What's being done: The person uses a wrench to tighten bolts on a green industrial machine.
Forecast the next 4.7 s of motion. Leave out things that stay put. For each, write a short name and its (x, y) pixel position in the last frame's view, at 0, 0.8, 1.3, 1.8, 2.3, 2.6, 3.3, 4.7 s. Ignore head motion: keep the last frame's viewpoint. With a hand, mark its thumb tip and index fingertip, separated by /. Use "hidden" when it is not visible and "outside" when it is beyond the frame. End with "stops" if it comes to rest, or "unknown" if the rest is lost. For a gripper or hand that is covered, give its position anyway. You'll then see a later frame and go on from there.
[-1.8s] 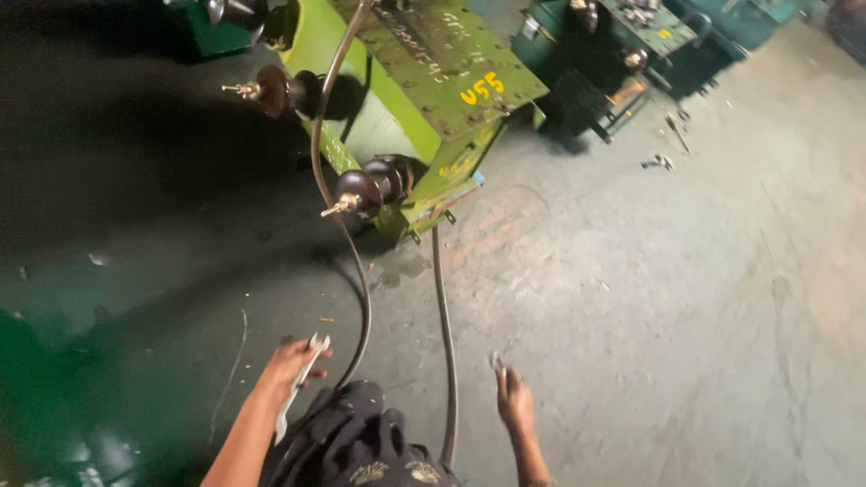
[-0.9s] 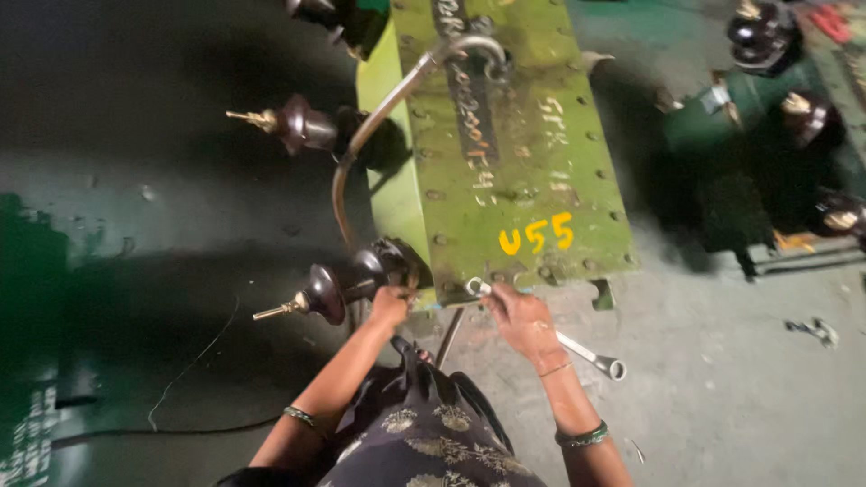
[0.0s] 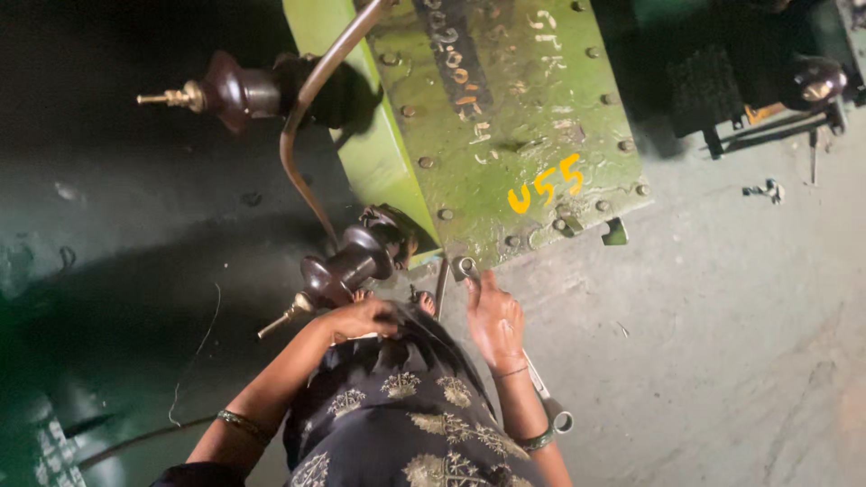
long ring spanner: (514, 346) (558, 277) (556, 326) (562, 252) (469, 321) (557, 307) (485, 356) (555, 250)
open-ended wrench: (363, 335) (423, 304) (418, 307) (398, 298) (433, 310) (435, 310) (418, 315) (436, 307)
left hand: (399, 327)/(395, 328) (446, 280)/(457, 262) (440, 277)/(449, 265) (436, 272)/(444, 266) (444, 271)/(449, 267) (452, 256)/(463, 267) (453, 267)/(446, 263) (463, 266)/(463, 273)
right hand: (472, 281)/(485, 276) (479, 279)/(489, 270) (496, 273)/(505, 269) (482, 270)/(495, 263) (465, 287)/(475, 287) (490, 272)/(496, 273) (457, 290)/(469, 296) (477, 272)/(487, 264)

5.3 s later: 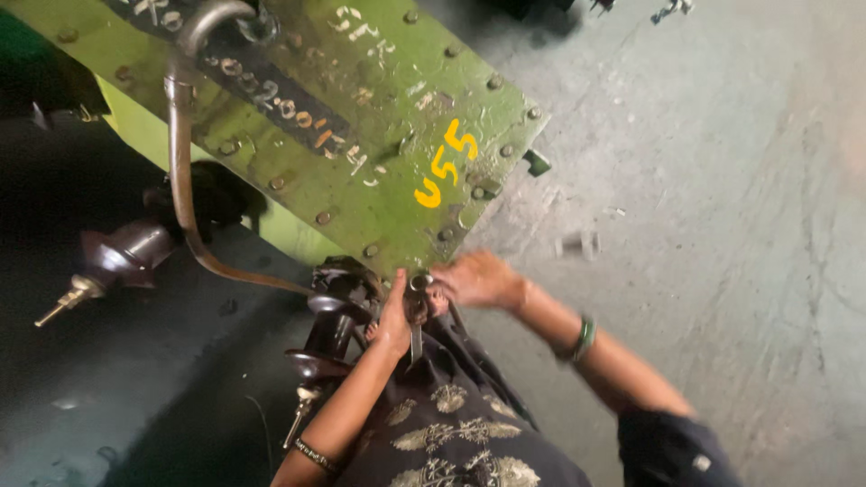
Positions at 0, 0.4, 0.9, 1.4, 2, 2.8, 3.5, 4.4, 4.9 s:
long ring spanner: (501, 264) (501, 276) (505, 241) (498, 289) (487, 224) (456, 333) (497, 279) (487, 317) (485, 223)
open-ended wrench: (417, 331) (411, 334) (414, 334) (406, 334) (414, 332) (383, 340) (410, 331) stops
left hand: (398, 275)/(426, 285) (408, 277)/(411, 277) (395, 268)/(418, 285) (405, 271)/(407, 281) (406, 270)/(421, 287) (377, 263)/(389, 275) (411, 269)/(404, 276) (414, 273)/(419, 284) (411, 276)/(417, 282)
right hand: (429, 292)/(439, 277) (427, 298)/(438, 283) (430, 288)/(446, 274) (421, 295)/(435, 284) (425, 288)/(438, 269) (409, 309)/(423, 311) (419, 296)/(437, 284) (418, 306)/(434, 293) (421, 295)/(443, 274)

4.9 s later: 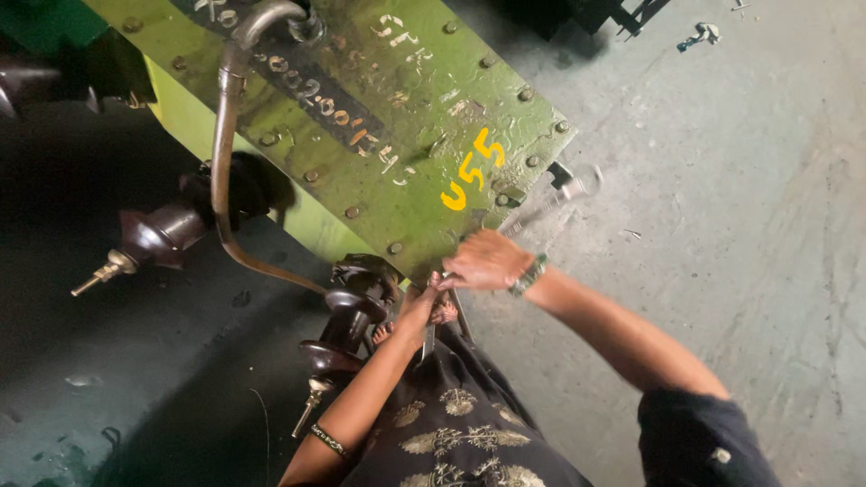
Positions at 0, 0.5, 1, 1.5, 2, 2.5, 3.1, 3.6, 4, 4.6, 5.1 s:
long ring spanner: (514, 227) (486, 346) (519, 308) (498, 216) (507, 231) (531, 277) (486, 200) (527, 305) (512, 226) (517, 235) (527, 341)
left hand: (436, 274)/(441, 281) (444, 269)/(440, 274) (414, 266)/(441, 286) (432, 276)/(442, 287) (432, 275)/(433, 284) (419, 266)/(445, 289) (437, 272)/(430, 282) (429, 270)/(440, 278) (432, 275)/(436, 285) (437, 266)/(426, 276) (433, 272)/(427, 272)
right hand: (446, 292)/(468, 274) (442, 302)/(457, 299) (446, 288)/(464, 288) (444, 284)/(459, 273) (450, 285)/(463, 273) (454, 285)/(475, 284) (446, 281)/(461, 262) (449, 290)/(469, 289) (448, 285)/(467, 270) (513, 252)/(541, 232) (522, 337)/(546, 351)

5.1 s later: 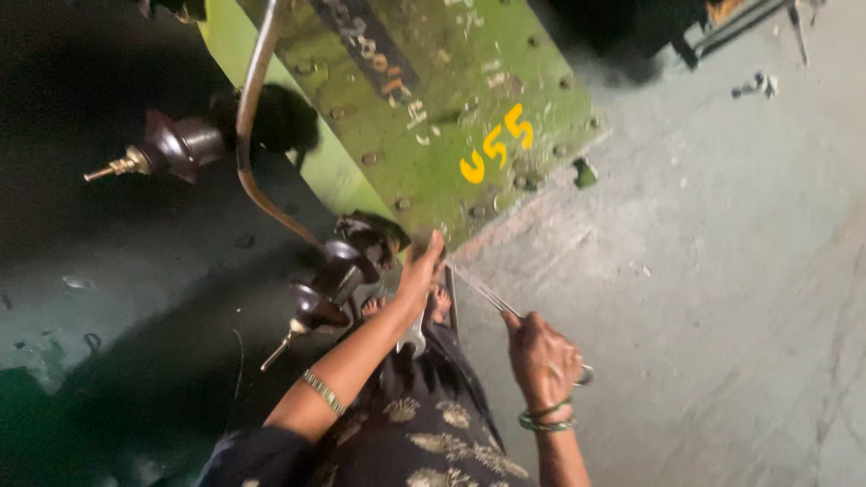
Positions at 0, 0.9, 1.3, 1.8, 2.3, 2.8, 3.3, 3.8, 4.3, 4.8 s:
long ring spanner: (514, 315) (532, 237) (520, 284) (535, 273) (527, 199) (528, 229) (529, 236) (512, 302) (530, 229) (528, 221)
open-ended wrench: (421, 311) (421, 312) (426, 305) (421, 306) (419, 298) (419, 302) (418, 294) (419, 301) stops
left hand: (436, 233)/(430, 235) (439, 238)/(416, 246) (445, 226)/(417, 236) (417, 232)/(424, 241) (440, 238)/(436, 251) (436, 231)/(421, 241) (438, 220)/(413, 229) (422, 223)/(437, 239) (439, 234)/(430, 238) (434, 233)/(421, 239)
right hand: (510, 310)/(531, 330) (521, 244)/(551, 244) (527, 299)/(542, 295) (529, 273)/(560, 287) (520, 208)/(548, 194) (519, 235)/(546, 228) (513, 248)/(544, 247) (505, 300)/(528, 318) (522, 228)/(553, 231) (515, 231)/(545, 227)

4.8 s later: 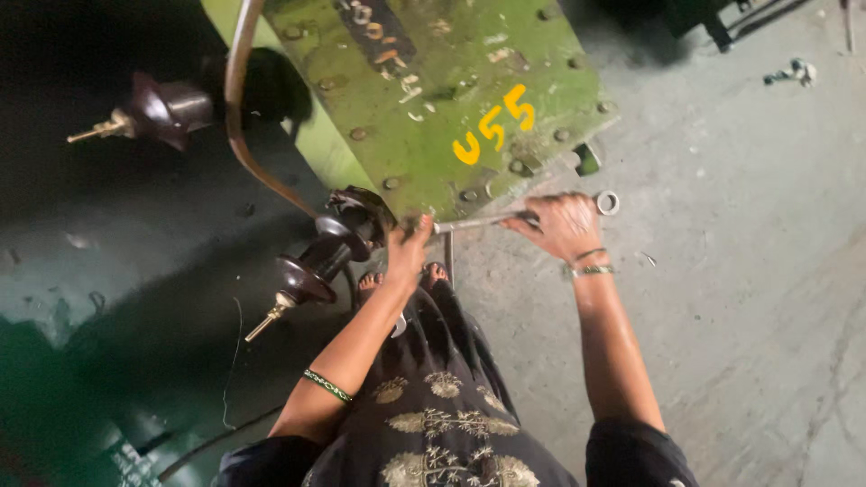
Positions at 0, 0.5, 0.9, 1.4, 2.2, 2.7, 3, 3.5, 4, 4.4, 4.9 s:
long ring spanner: (518, 216) (501, 290) (510, 263) (503, 193) (487, 231) (516, 258) (439, 291) (307, 349) (520, 253) (520, 256) (499, 256)
open-ended wrench: (405, 291) (404, 283) (402, 285) (398, 293) hidden hidden hidden hidden (380, 313) stops
left hand: (423, 221)/(411, 226) (426, 210)/(422, 206) (410, 211)/(421, 229) (418, 220)/(395, 232) unknown
right hand: (503, 225)/(535, 223) (482, 293)/(512, 308) (501, 257)/(531, 277) (496, 201)/(530, 194) (472, 248)/(502, 245) (455, 246)/(484, 259) unknown

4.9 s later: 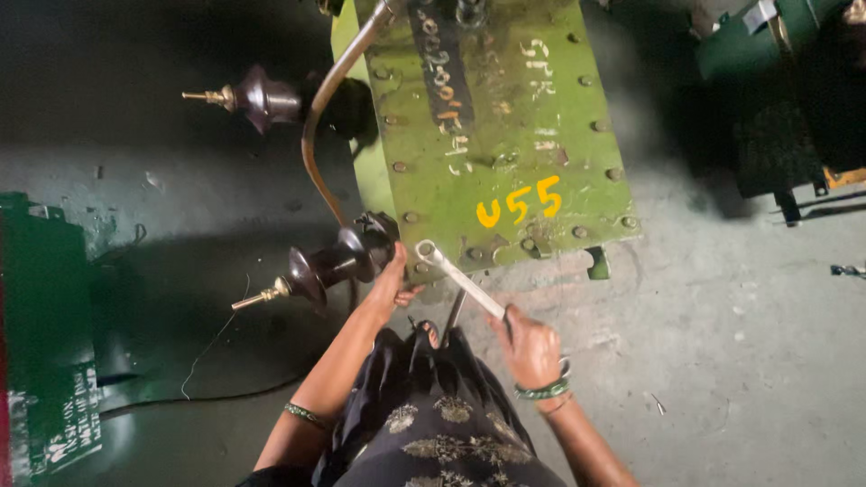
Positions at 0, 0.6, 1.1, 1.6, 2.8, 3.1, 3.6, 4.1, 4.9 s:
long ring spanner: (494, 308) (494, 298) (464, 291) (470, 305) (549, 278) (355, 419) outside (323, 372) (393, 288)
open-ended wrench: (373, 325) (373, 326) (363, 301) hidden (140, 439) (30, 442) (145, 223) (358, 226) (355, 208)
left hand: (395, 245)/(410, 259) (413, 253)/(414, 249) (406, 233)/(398, 245) (427, 221)/(419, 228) (144, 437)/(160, 434) (32, 397)/(48, 390) (172, 196)/(199, 196) (398, 215)/(411, 220) (399, 217)/(403, 227)
right hand: (493, 323)/(507, 323) (485, 305)/(506, 303) (463, 299)/(483, 304) (463, 308)/(481, 313) (562, 300)/(502, 299) outside/(366, 404) outside/(368, 465) (313, 378)/(295, 388) (394, 266)/(388, 302)

